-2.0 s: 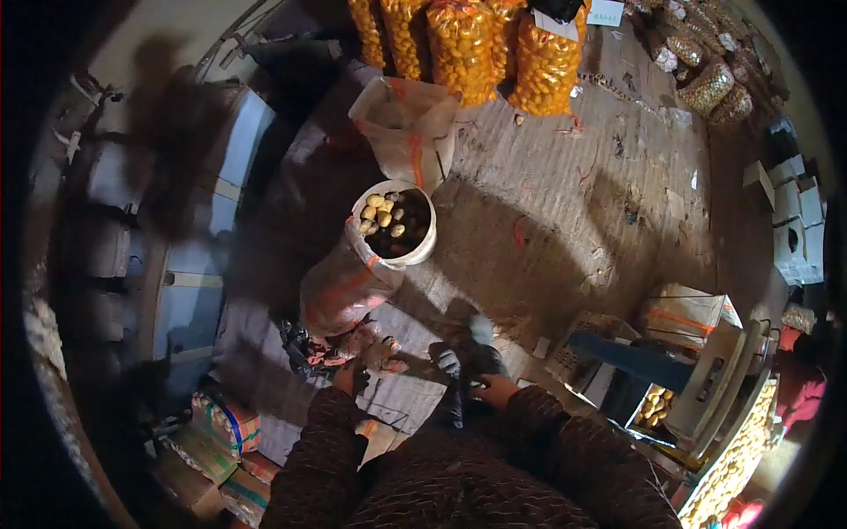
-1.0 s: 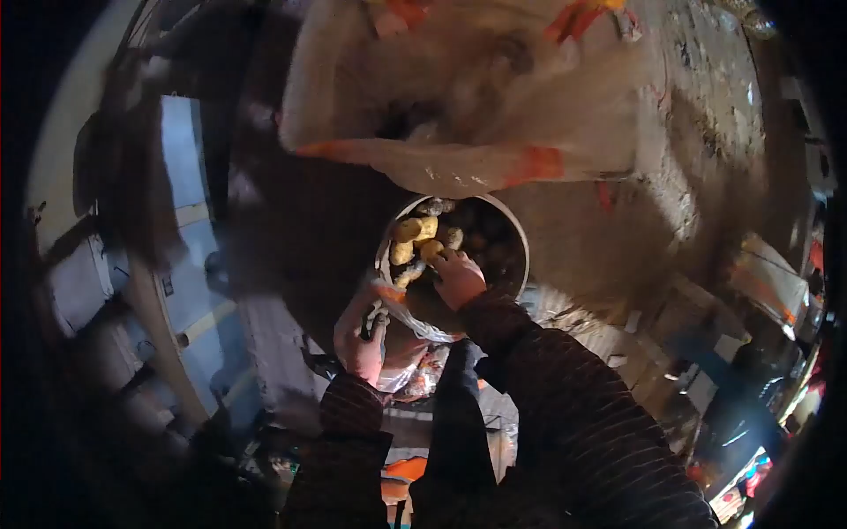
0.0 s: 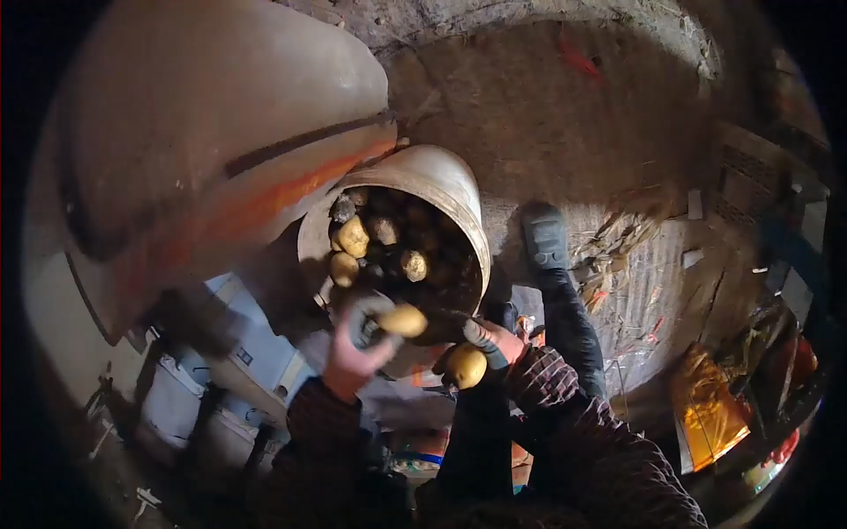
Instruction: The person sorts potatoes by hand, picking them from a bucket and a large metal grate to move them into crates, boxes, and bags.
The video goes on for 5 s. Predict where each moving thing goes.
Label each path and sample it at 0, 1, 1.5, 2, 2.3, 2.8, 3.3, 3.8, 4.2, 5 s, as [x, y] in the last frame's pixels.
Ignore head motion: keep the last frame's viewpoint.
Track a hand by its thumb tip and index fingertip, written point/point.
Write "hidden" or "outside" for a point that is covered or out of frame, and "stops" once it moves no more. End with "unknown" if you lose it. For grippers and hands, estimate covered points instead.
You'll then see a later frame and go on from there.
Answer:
round yellow potato: [464, 365] [478, 346] [473, 388] [491, 390] [535, 450] [498, 521] outside hidden hidden hidden
oval yellow potato: [402, 320] [468, 309] [447, 371] [471, 354] [523, 373] [427, 396] hidden hidden hidden hidden
long yellow potato: [352, 237] [408, 306] [434, 386] [453, 376] [490, 404] [408, 370] hidden hidden hidden hidden
muddy brown potato: [344, 268] [344, 268] [349, 267] [354, 301] [333, 367] hidden hidden hidden hidden hidden
left hand: [397, 339]/[390, 307] [408, 341]/[391, 307] [341, 275]/[346, 252] [342, 321]/[345, 292] [319, 343]/[350, 315] [352, 424]/[365, 398] [519, 499]/[539, 488] [752, 489]/[747, 468] unknown
right hand: [464, 324]/[435, 318] [495, 316]/[450, 299] [461, 383]/[421, 363] [494, 354]/[452, 348] [544, 367]/[494, 362] [471, 436]/[463, 392] [668, 514]/[653, 496] [757, 487]/[763, 469] unknown

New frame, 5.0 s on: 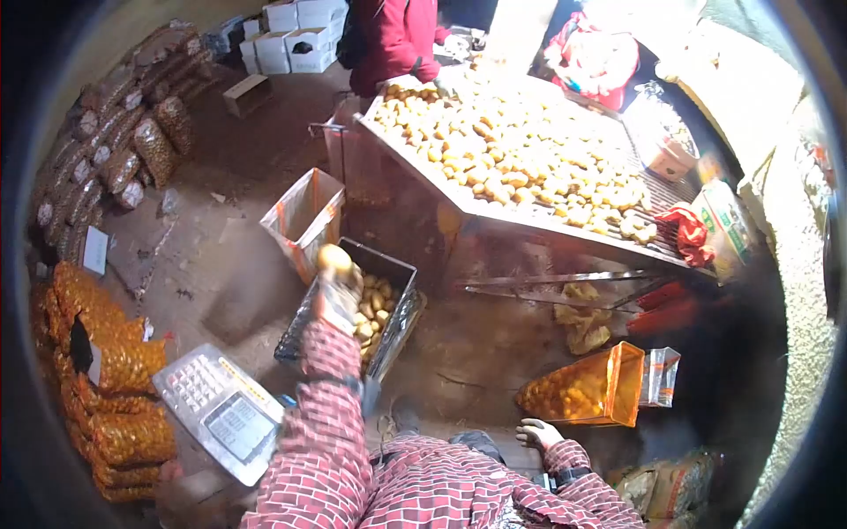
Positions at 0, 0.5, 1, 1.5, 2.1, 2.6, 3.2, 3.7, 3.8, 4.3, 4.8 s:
handful of potatoes: hidden hidden hidden hidden hidden hidden hidden hidden [561, 188] [581, 172] [557, 170]
left hand: [327, 264]/[340, 256] [388, 264]/[395, 262] [479, 195]/[470, 176] [482, 202]/[480, 183] [488, 202]/[483, 183] [515, 176]/[512, 164] [551, 187]/[552, 180] [562, 200]/[561, 185] [563, 196]/[560, 181] [583, 158]/[580, 181] [557, 163]/[557, 173]
right hand: [523, 426]/[521, 422] [553, 389]/[548, 387] [585, 226]/[590, 215] [560, 218]/[563, 198] [592, 217]/[600, 227] [612, 214]/[610, 213] [597, 204]/[595, 191] [620, 231]/[627, 220] [614, 230]/[620, 223] [599, 164]/[592, 163] [598, 170]/[596, 161]

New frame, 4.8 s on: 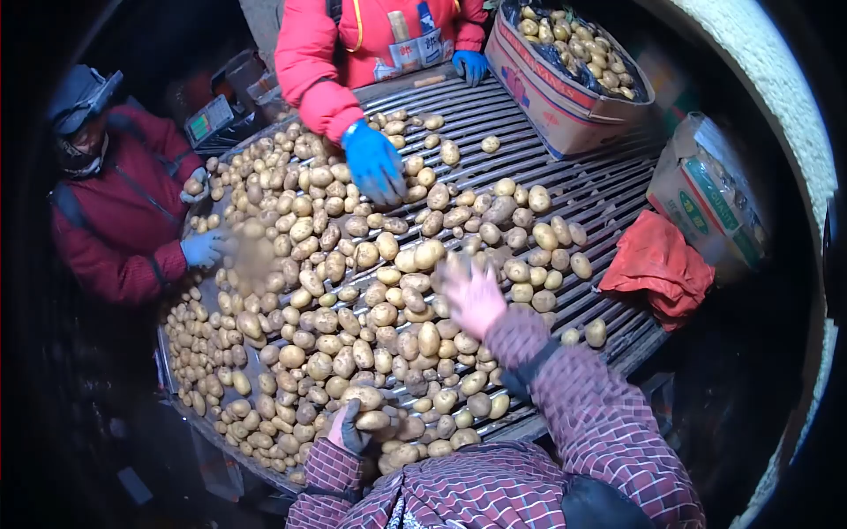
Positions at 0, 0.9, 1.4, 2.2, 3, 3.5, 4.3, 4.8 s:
handful of potatoes: [367, 407] [352, 414] [343, 416] [261, 475] [270, 500] [249, 483] [448, 459] [597, 479]
left hand: [357, 406]/[373, 396] [356, 414]/[358, 400] [334, 410]/[351, 393] [269, 473]/[252, 459] [262, 498]/[263, 482] [245, 483]/[245, 461] [458, 472]/[446, 440] [535, 493]/[552, 464]
right hand: [454, 305]/[446, 284] [410, 401]/[378, 376] [401, 301]/[400, 279] [347, 394]/[318, 369] [343, 445]/[324, 430] [337, 460]/[329, 420] [469, 463]/[465, 427] [617, 481]/[609, 468]

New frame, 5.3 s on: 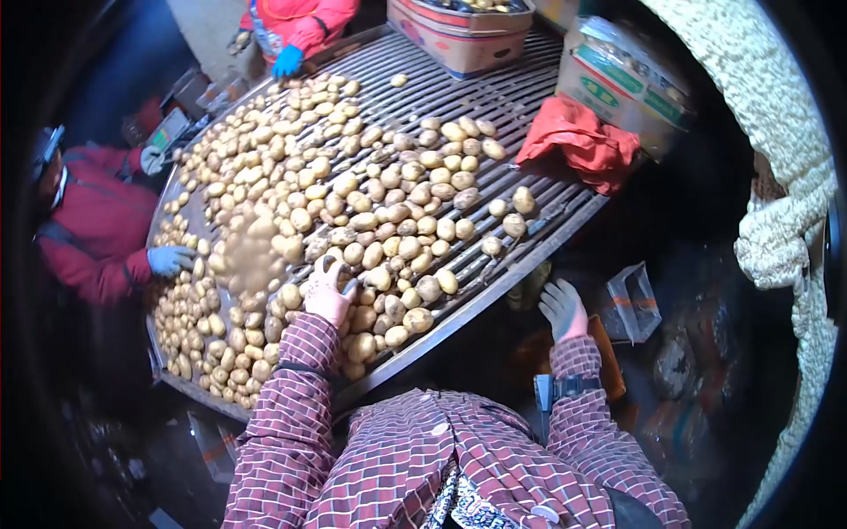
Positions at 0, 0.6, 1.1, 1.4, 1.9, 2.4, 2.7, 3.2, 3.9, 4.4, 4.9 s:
small tan potato: hidden hidden hidden [269, 375] [194, 436] hidden hidden hidden hidden hidden hidden
left hand: [353, 286]/[344, 267] [271, 416]/[254, 402] [271, 413]/[261, 393] [293, 396]/[281, 368] [191, 434]/[188, 432] [266, 350]/[239, 325] [262, 294]/[254, 265] [230, 308]/[223, 294] [234, 350]/[224, 341] [226, 323]/[215, 316] [232, 274]/[229, 261]
right hand: [571, 289]/[558, 280] [412, 294]/[410, 280] [301, 342]/[287, 333] [333, 311]/[333, 284] [329, 305]/[334, 281] [280, 355]/[262, 333] [286, 293]/[266, 270] [269, 321]/[259, 304] [262, 223]/[268, 218] [261, 218]/[260, 210] [277, 222]/[271, 210]

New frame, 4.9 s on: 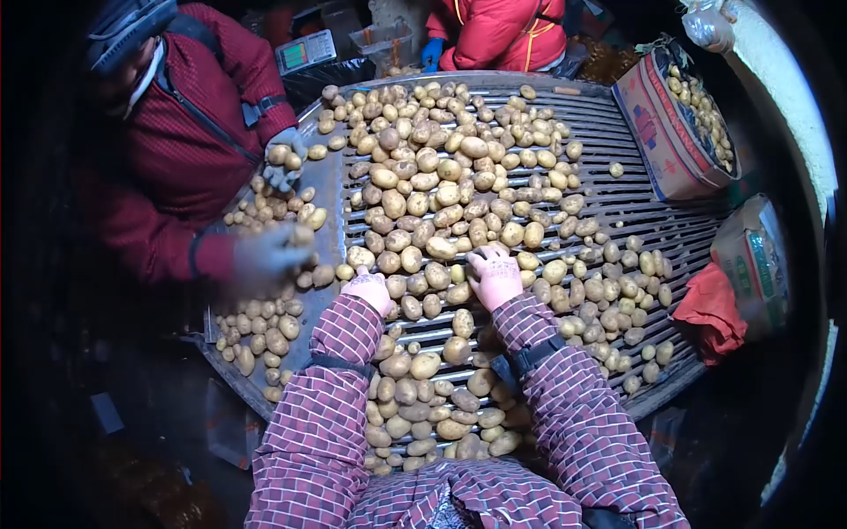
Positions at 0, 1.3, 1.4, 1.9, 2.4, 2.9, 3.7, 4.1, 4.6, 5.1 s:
handful of small potatoes: hidden [309, 391] [294, 396] [244, 441] hidden hidden hidden hidden hidden hidden
large oblong brown potato: hidden [328, 418] [310, 427] [338, 438] [509, 421] [606, 467] hidden hidden hidden hidden
left hand: [383, 308]/[376, 284] [288, 398]/[306, 383] [277, 405]/[301, 382] [228, 452]/[236, 435] [213, 430]/[218, 420] [395, 424]/[392, 396] [453, 440]/[452, 407] [486, 425]/[492, 395] [429, 365]/[427, 332] [466, 367]/[451, 333]
right hand: [470, 277]/[468, 260] [336, 398]/[329, 365] [329, 443]/[312, 409] [346, 423]/[318, 410] [523, 399]/[500, 406] [621, 453]/[609, 451] [597, 418]/[617, 393] [566, 428]/[572, 406] [579, 413]/[580, 401] [584, 403]/[573, 390]

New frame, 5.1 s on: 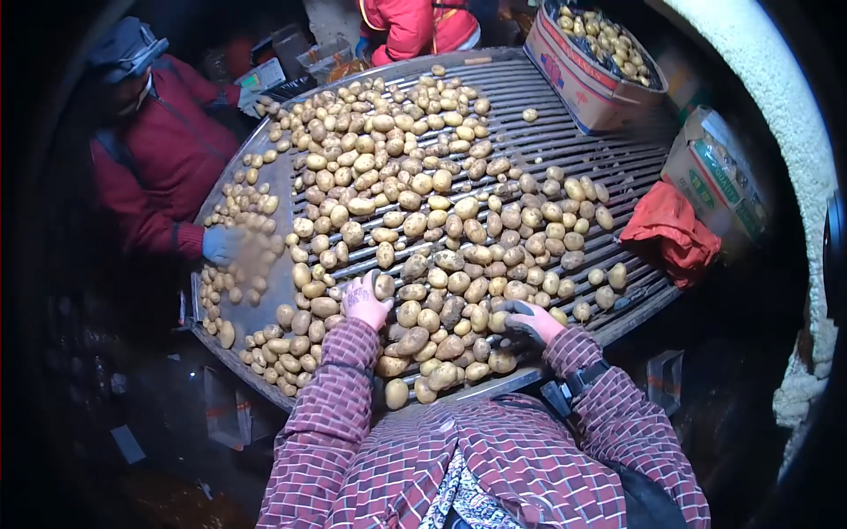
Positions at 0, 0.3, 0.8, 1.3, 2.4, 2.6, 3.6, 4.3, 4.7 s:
pair of yellow potatoes: [383, 286] [371, 317] [308, 365] [202, 402] hidden hidden hidden hidden hidden
oblong tan potato: hidden hidden hidden hidden hidden hidden [323, 289] [422, 313] [505, 363]
left hand: [393, 302]/[374, 272] [355, 322]/[387, 310] [280, 363]/[321, 342] [190, 411]/[202, 388] [232, 384]/[241, 374] [203, 400]/[201, 397] [302, 364]/[288, 343] [337, 376]/[333, 353] [331, 357]/[328, 340]
right hand: [505, 320]/[496, 311] [427, 338]/[422, 310] [356, 302]/[354, 276] [386, 333]/[384, 323] [385, 326]/[384, 299] [379, 315]/[385, 291] [327, 302]/[319, 286] [424, 324]/[413, 298] [521, 341]/[494, 351]

